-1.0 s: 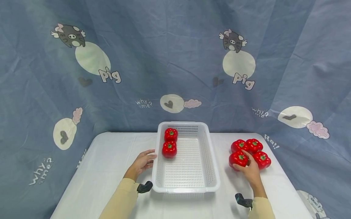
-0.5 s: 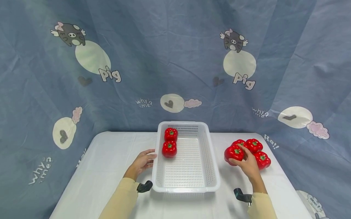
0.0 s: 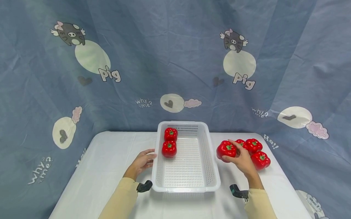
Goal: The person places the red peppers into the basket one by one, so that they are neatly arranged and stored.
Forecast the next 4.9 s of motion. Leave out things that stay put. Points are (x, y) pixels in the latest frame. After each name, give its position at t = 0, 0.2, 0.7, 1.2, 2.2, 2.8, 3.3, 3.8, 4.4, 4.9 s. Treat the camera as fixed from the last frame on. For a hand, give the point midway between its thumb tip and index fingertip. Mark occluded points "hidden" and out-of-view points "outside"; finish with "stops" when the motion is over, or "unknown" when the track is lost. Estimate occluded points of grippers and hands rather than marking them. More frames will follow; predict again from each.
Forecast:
red bell pepper: (226, 151) (223, 150) (215, 148) (203, 149) (185, 152) (180, 156) (177, 159) (172, 162) (171, 164) (170, 167)
right hand: (221, 147) (217, 146) (209, 146) (197, 146) (180, 149) (174, 154) (171, 157) (167, 159) (166, 162) (165, 165)

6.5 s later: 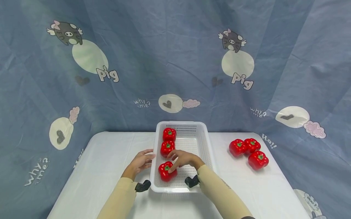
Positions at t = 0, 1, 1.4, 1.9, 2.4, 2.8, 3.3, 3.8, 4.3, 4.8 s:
right hand: (163, 164) (184, 149) (194, 145) (205, 145) (216, 146) (234, 146) (251, 150) (260, 158) (258, 160) (258, 161)

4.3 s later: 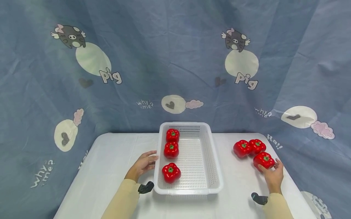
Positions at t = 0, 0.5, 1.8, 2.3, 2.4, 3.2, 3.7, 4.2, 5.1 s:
red bell pepper: (264, 161) (265, 162) (260, 164) (253, 163) (252, 163) (245, 154) (237, 148) (227, 144) (210, 140)
right hand: (263, 161) (263, 162) (258, 163) (250, 162) (249, 162) (242, 152) (234, 147) (224, 143) (206, 138)

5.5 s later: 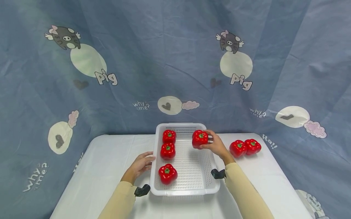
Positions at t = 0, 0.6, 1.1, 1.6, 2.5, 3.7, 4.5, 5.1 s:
red bell pepper: (200, 139) (192, 138) (189, 137) (188, 137) stops
right hand: (197, 138) (189, 136) (186, 135) (184, 136) (182, 135) (187, 130) (200, 131) (211, 135)

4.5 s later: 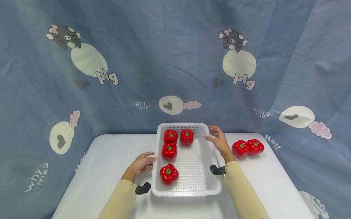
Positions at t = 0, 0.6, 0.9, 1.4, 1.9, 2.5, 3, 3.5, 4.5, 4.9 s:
right hand: (202, 131) (213, 135) (219, 138) (230, 141) (239, 146) (240, 147) (238, 147) (238, 148) (233, 152) (232, 151)

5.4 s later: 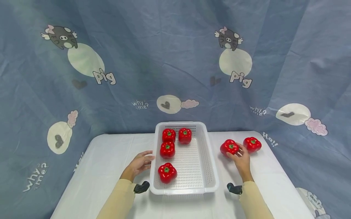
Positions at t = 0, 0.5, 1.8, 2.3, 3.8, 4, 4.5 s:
red bell pepper: (230, 148) (228, 146) (218, 138) (211, 139) (195, 144) (194, 144) (190, 146)
right hand: (227, 146) (225, 144) (216, 136) (208, 137) (192, 140) (190, 141) (186, 142)

